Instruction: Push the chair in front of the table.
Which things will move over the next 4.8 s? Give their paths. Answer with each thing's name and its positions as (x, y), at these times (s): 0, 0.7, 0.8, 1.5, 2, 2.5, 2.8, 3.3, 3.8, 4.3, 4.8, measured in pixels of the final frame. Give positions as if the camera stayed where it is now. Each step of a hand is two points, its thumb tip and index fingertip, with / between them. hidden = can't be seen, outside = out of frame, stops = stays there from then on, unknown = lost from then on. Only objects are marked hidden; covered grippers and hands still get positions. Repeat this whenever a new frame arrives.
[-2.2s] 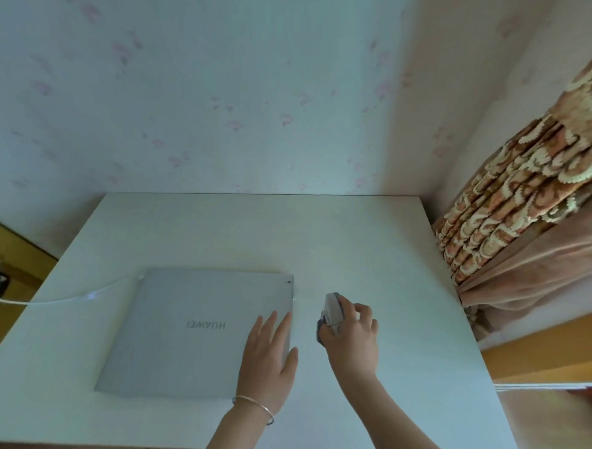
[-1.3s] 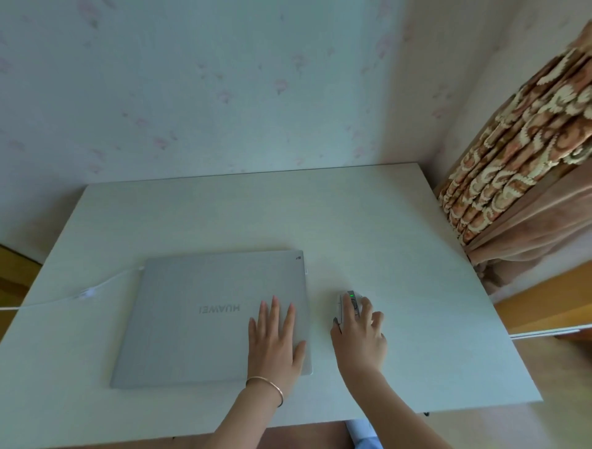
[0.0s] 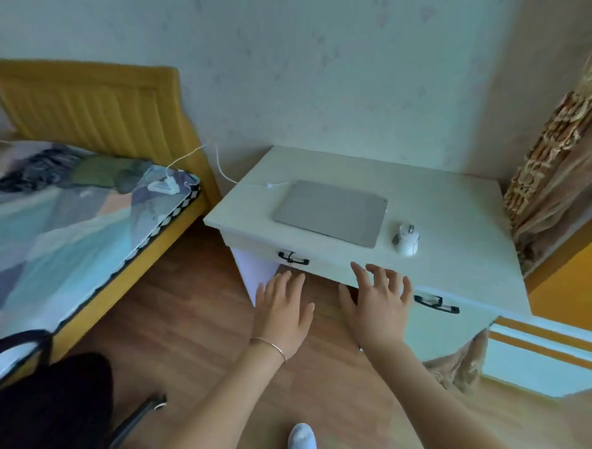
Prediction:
black office chair: (56, 403) (56, 403) (56, 403) outside outside outside outside outside outside outside (212, 363)
left hand: (308, 302)/(298, 280) outside unknown
right hand: (344, 288)/(356, 271) outside outside outside outside outside outside outside outside outside (222, 392)/(230, 365)

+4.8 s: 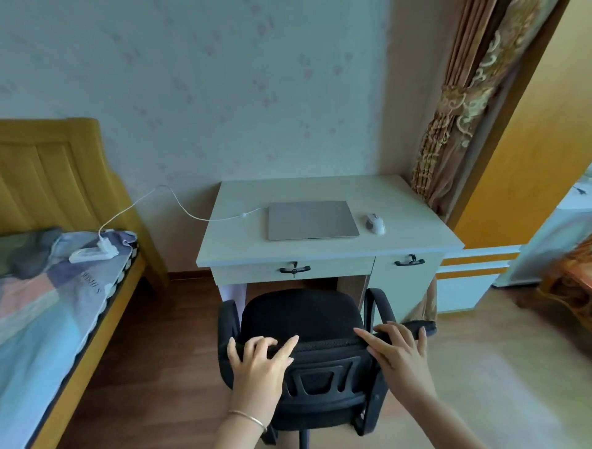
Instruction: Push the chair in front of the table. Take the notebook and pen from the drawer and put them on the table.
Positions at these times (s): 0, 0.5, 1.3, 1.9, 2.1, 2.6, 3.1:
black office chair: (313, 361) (323, 325) (331, 378) (347, 442) (347, 442) hidden hidden
left hand: (286, 372)/(293, 344) (286, 301)/(289, 309) (290, 362)/(289, 344) outside outside unknown
right hand: (373, 347)/(359, 332) (362, 305)/(351, 299) (382, 345)/(374, 329) outside unknown

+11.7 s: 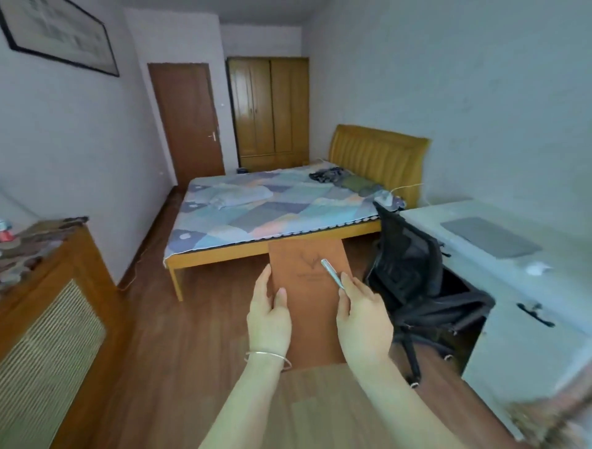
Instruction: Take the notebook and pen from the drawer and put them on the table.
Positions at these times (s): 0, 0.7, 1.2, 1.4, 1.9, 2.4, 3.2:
brown notebook: (312, 301) (388, 212) (437, 196) (462, 199) (533, 216) (578, 245) (579, 249)
light gray pen: (337, 280) (404, 204) (454, 191) (481, 194) (553, 213) outside outside
left hand: (285, 285)/(275, 260) (372, 200)/(374, 191) (428, 184)/(430, 179) (455, 188)/(458, 183) (522, 206)/(530, 202) (561, 236)/(567, 234) (581, 254)/(581, 242)
right hand: (341, 295)/(342, 273) (408, 207)/(412, 202) (456, 194)/(460, 193) (483, 197)/(486, 196) (555, 216)/(558, 216) outside outside

